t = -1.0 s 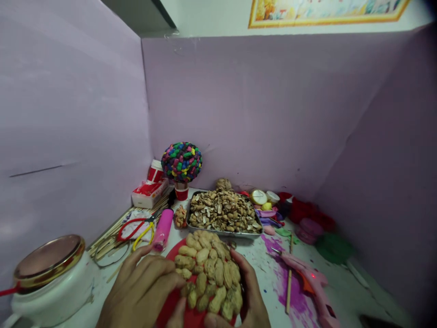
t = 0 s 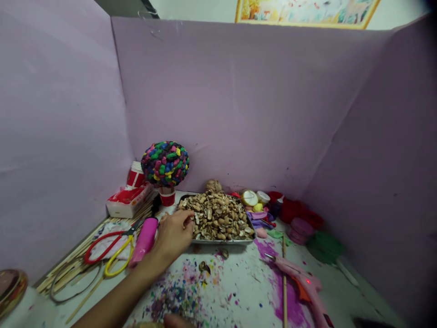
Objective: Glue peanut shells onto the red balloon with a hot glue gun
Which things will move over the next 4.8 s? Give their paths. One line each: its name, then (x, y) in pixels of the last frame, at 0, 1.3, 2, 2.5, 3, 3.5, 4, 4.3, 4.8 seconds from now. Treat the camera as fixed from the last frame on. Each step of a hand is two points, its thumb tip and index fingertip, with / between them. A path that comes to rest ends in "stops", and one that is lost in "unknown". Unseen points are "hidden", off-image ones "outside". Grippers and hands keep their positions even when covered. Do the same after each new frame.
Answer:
red balloon partly covered in peanut shells: (147, 325) hidden hidden hidden hidden outside stops
small peanut shell piece: hidden hidden hidden (219, 218) (200, 272) (206, 279) (203, 276) stops
left hand: (191, 223)/(197, 218) (204, 282)/(207, 290) (203, 286)/(206, 297) (204, 284)/(207, 293) (199, 256)/(199, 267) (202, 275)/(213, 278) (197, 282)/(201, 296) (194, 282)/(197, 295) (198, 277)/(197, 287)
right hand: (313, 285)/(281, 266) (240, 230)/(239, 222) (240, 233)/(237, 226) (220, 219)/(219, 213) (200, 279)/(201, 290) (214, 291)/(213, 305) (206, 287)/(200, 281) (205, 285)/(199, 287) (199, 284)/(202, 279)

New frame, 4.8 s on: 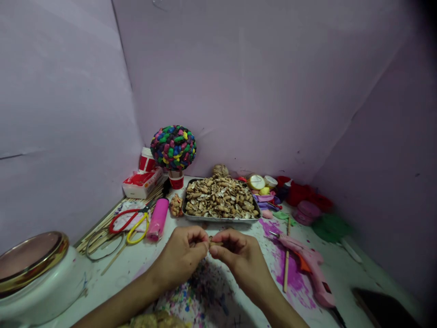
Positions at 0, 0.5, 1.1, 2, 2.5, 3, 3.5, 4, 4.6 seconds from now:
left hand: (207, 244)/(207, 252) (212, 239)/(212, 246) (212, 233)/(211, 244) (211, 242)/(210, 251) (212, 243)/(209, 249) (214, 243)/(209, 247) (212, 251)/(205, 250) (208, 253)/(210, 260) (209, 258)/(211, 266)
right hand: (208, 248)/(210, 246) (214, 243)/(214, 234) (211, 241)/(213, 234) (210, 242)/(213, 247) (211, 243)/(214, 248) (222, 238)/(222, 240) (216, 245)/(215, 238) (213, 243)/(216, 252) (213, 247)/(215, 245)

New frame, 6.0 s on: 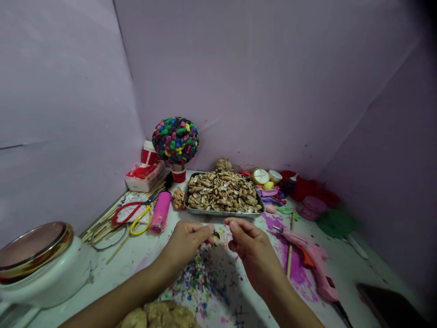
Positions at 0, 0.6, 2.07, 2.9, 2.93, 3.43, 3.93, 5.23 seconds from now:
red balloon partly covered in peanut shells: (158, 316) (158, 316) (158, 324) (195, 277) (196, 276) (197, 275) (202, 271) (200, 278)
small peanut shell piece: (213, 239) (215, 239) (168, 189) hidden hidden hidden hidden hidden
left hand: (214, 228)/(212, 244) (222, 236)/(213, 250) (171, 189)/(172, 195) (161, 292)/(176, 286) (162, 291)/(176, 287) (166, 289)/(168, 307) (173, 297)/(200, 283) (170, 277)/(192, 286)
right hand: (229, 220)/(223, 222) (218, 246)/(213, 240) outside/(190, 260) unknown

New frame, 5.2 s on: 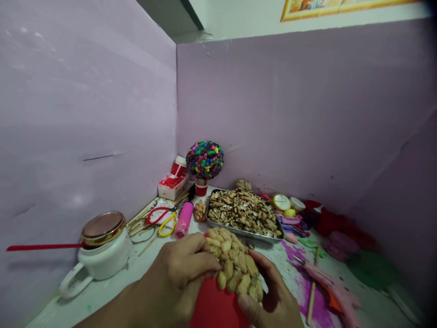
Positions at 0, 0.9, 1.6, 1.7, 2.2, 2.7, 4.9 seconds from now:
red balloon partly covered in peanut shells: (225, 278) (227, 275) (224, 275) (224, 274) (195, 296) (166, 325) (166, 325)
pink hot glue gun: (332, 289) (332, 289) (332, 289) (332, 289) (332, 289) (332, 289) (261, 288)
small peanut shell piece: hidden hidden hidden hidden (189, 221) (221, 244) (219, 260)
left hand: (208, 264)/(223, 277) (209, 269)/(216, 272) (204, 270)/(211, 277) (205, 270)/(210, 277) (190, 227)/(188, 231) (223, 253)/(214, 256) (218, 263)/(213, 265)
right hand: (242, 292)/(248, 254) (243, 286)/(253, 253) (239, 289)/(253, 257) (239, 290)/(253, 257) (242, 318)/(228, 266) unknown

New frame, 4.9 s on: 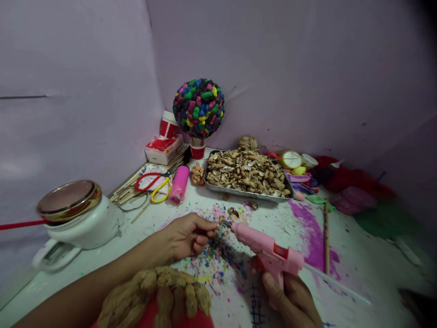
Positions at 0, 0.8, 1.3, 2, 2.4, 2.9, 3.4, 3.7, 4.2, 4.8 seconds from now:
right hand: (264, 272)/(253, 269) (262, 273)/(255, 272) (262, 274)/(255, 274) (262, 272)/(256, 272) (263, 271)/(260, 280) (264, 270)/(262, 284) (263, 271)/(259, 278) (263, 272)/(258, 276) (263, 274)/(257, 278) (263, 276)/(261, 291)

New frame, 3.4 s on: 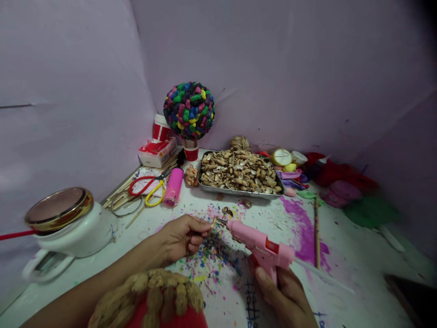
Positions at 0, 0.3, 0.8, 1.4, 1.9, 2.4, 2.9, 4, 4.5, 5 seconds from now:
left hand: (212, 228)/(204, 229) (211, 228)/(205, 228) (211, 229)/(206, 228) (213, 229)/(210, 225) (214, 231)/(212, 226) (216, 228)/(210, 227) (216, 224)/(210, 224) stops
right hand: (255, 267)/(252, 275) (255, 269)/(251, 273) (255, 271)/(250, 275) (255, 273)/(254, 287) (256, 271)/(250, 274) (256, 272)/(253, 283) (257, 272)/(254, 285) (256, 272)/(250, 268) (256, 271)/(254, 282) (257, 272)/(254, 283)

